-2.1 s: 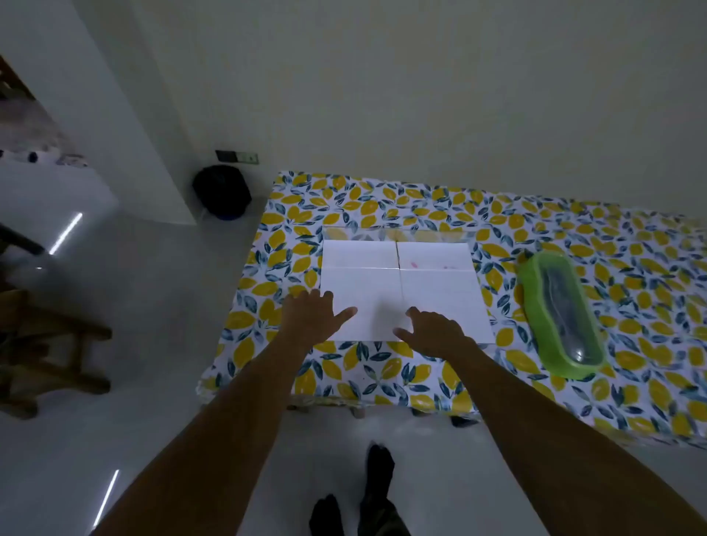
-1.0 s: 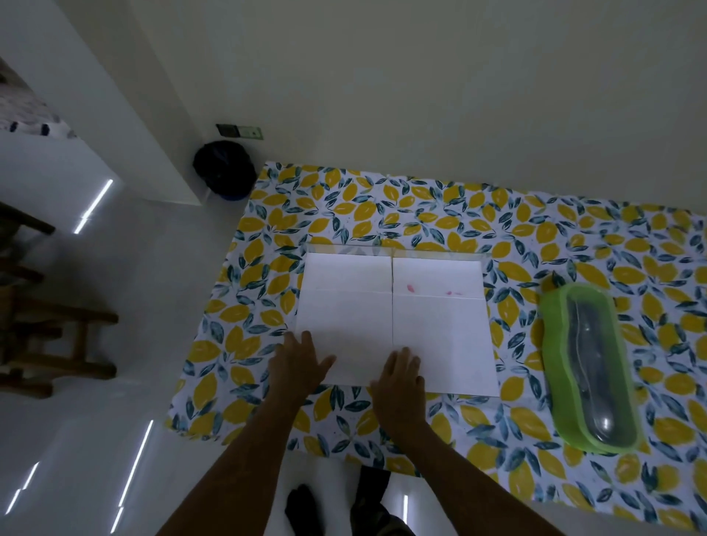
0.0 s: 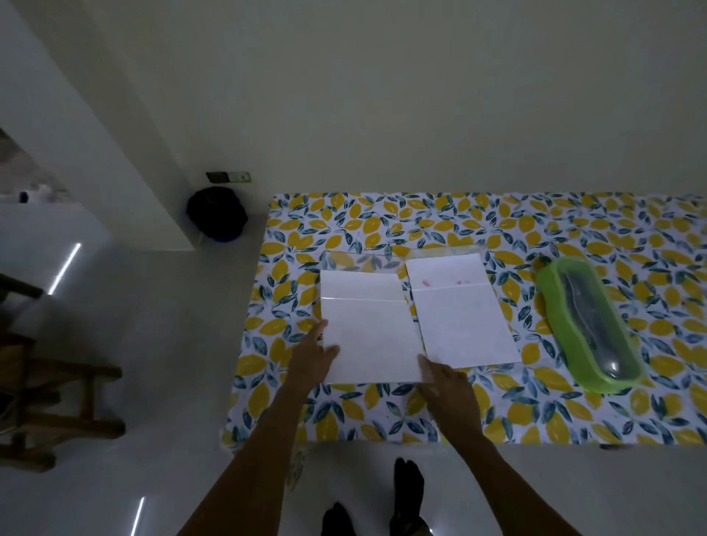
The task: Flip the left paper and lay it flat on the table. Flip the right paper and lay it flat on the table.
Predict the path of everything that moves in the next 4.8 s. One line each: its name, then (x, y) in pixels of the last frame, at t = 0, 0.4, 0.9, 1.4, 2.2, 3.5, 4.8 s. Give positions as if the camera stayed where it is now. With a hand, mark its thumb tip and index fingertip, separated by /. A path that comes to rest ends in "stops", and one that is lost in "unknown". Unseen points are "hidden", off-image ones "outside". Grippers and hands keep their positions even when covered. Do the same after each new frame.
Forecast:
Thai food menu in clear stand: (369, 326) (370, 331) (367, 318) (354, 269) (353, 259) stops
Chinese food menu in clear stand: (461, 309) (461, 309) (461, 309) (461, 309) (461, 309) (461, 309) (502, 346)
left hand: (338, 346)/(325, 323) (325, 332)/(327, 341) (307, 324)/(319, 318) (303, 255)/(295, 270) (315, 250)/(294, 248) (458, 342)/(423, 323) (449, 353)/(453, 344)
right hand: (420, 382)/(424, 357) (427, 365)/(433, 343) (421, 326)/(426, 315) (405, 251)/(412, 262) (397, 245)/(412, 242) (497, 333)/(507, 320) (570, 376)/(561, 368)

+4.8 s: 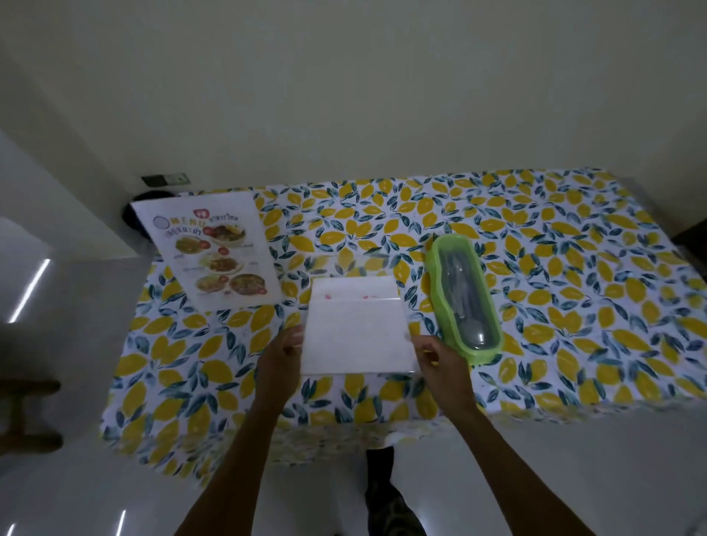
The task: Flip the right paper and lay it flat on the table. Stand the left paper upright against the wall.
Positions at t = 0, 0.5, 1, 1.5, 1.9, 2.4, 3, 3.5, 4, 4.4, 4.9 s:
Thai food menu in clear stand: (214, 253) (214, 253) (214, 253) (214, 253) (214, 253) (214, 253) (214, 253) (214, 253) (216, 252) (201, 216) (179, 145)
Chinese food menu in clear stand: (358, 326) (362, 317) (355, 252) (353, 245) stops
left hand: (300, 337)/(310, 328) (294, 319)/(298, 312) (293, 232)/(294, 230) (306, 234)/(298, 223) (316, 249)/(292, 226) (299, 297)/(276, 281) (225, 355)/(200, 336) (196, 321)/(174, 312) (187, 279)/(169, 277) (168, 236)/(150, 242) (149, 157)/(139, 165)
right hand: (419, 350)/(412, 343) (423, 325)/(419, 315) (411, 220)/(416, 230) (407, 218)/(407, 217) (401, 234)/(414, 213) (378, 277)/(390, 257) (295, 337)/(313, 310) (266, 296)/(283, 278) (259, 271)/(279, 255) (246, 234)/(262, 232) (223, 161)/(238, 158)

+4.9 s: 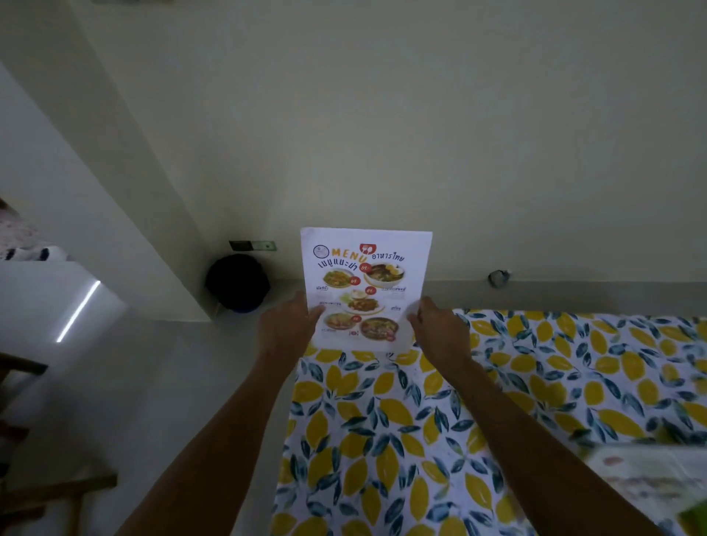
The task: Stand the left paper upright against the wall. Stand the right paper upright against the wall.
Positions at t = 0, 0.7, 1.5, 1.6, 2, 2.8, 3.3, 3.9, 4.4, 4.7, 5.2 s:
Thai food menu in clear stand: (363, 291) (346, 277) (350, 279) (349, 278) (348, 285) stops
Chinese food menu in clear stand: (652, 482) (652, 482) (652, 482) (652, 482) (652, 482) (652, 482) (652, 482) (652, 482) (621, 476) (628, 463) outside
left hand: (325, 303)/(305, 306) (311, 290)/(298, 286) (316, 295)/(301, 292) (316, 297)/(299, 294) (327, 313)/(307, 301) outside/(442, 509) outside outside/(555, 516) (577, 505)/(525, 461) (584, 490)/(537, 470) (691, 420)/(635, 405)
right hand: (411, 312)/(426, 306) (387, 295)/(397, 289) (396, 305)/(405, 301) (400, 306)/(409, 300) (410, 319)/(419, 305) outside/(553, 517) outside outside (684, 499)/(690, 485) (689, 478)/(693, 475) outside

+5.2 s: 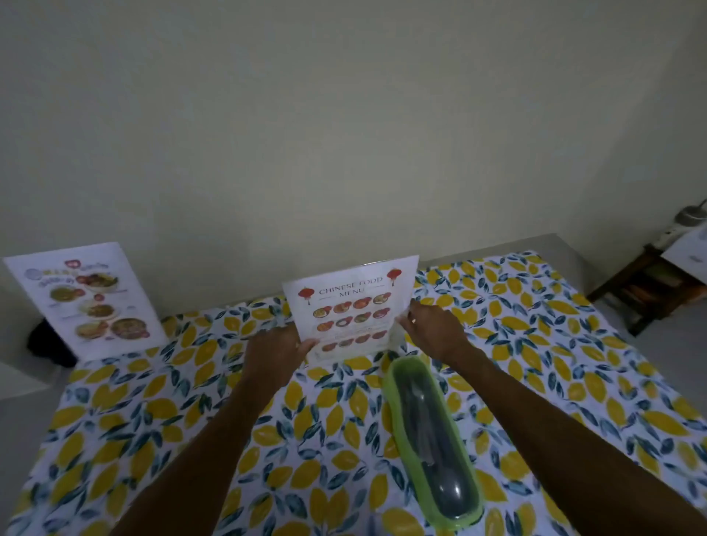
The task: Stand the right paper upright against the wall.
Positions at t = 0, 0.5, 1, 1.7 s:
Chinese food menu in clear stand: (352, 312) (493, 275) (543, 231) (530, 222)
left hand: (320, 339)/(295, 341) (471, 295)/(444, 304) (528, 248)/(501, 257) (517, 240)/(502, 244)
right hand: (399, 314)/(410, 312) (530, 277)/(536, 280) (575, 235)/(581, 239) (559, 239)/(562, 244)

